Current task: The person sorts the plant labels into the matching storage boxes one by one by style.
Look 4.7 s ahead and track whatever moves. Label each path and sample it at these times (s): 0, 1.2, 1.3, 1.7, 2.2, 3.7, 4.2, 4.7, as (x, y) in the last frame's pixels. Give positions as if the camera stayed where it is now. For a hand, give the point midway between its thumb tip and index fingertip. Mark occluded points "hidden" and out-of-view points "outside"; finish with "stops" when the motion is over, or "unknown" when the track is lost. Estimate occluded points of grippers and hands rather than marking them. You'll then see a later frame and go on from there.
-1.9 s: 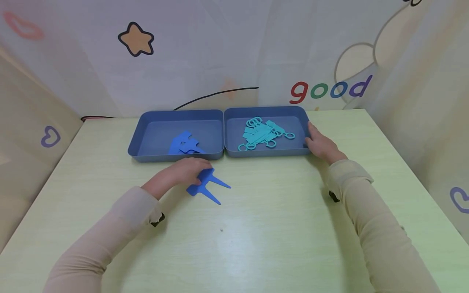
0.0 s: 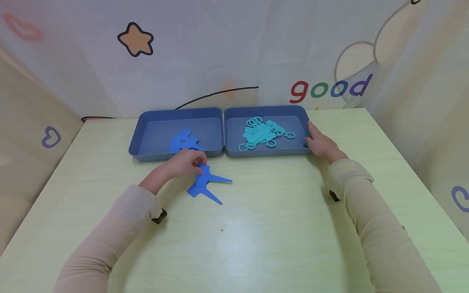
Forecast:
blue T-shaped plant label: (207, 176) (199, 127) (197, 123) (191, 120) (189, 131) (189, 137) stops
left hand: (209, 168) (195, 129) (192, 125) (189, 123) (187, 132) (191, 128) (210, 158) (210, 180)

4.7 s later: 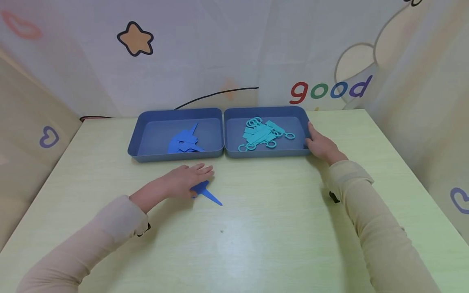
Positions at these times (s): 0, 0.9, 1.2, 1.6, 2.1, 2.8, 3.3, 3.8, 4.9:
blue T-shaped plant label: (202, 189) (201, 188) (201, 187) (199, 187) (198, 188) (204, 167) (191, 127) (181, 120) (187, 135)
left hand: (210, 180) (206, 186) (205, 185) (204, 184) (203, 179) (201, 159) (187, 127) (179, 125) (180, 138)

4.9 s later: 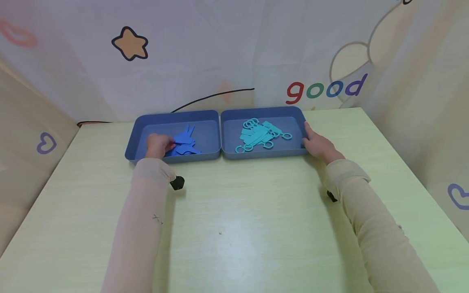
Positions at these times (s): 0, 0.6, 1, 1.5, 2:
left hand: (177, 141) (178, 140) (191, 149) (201, 158) unknown

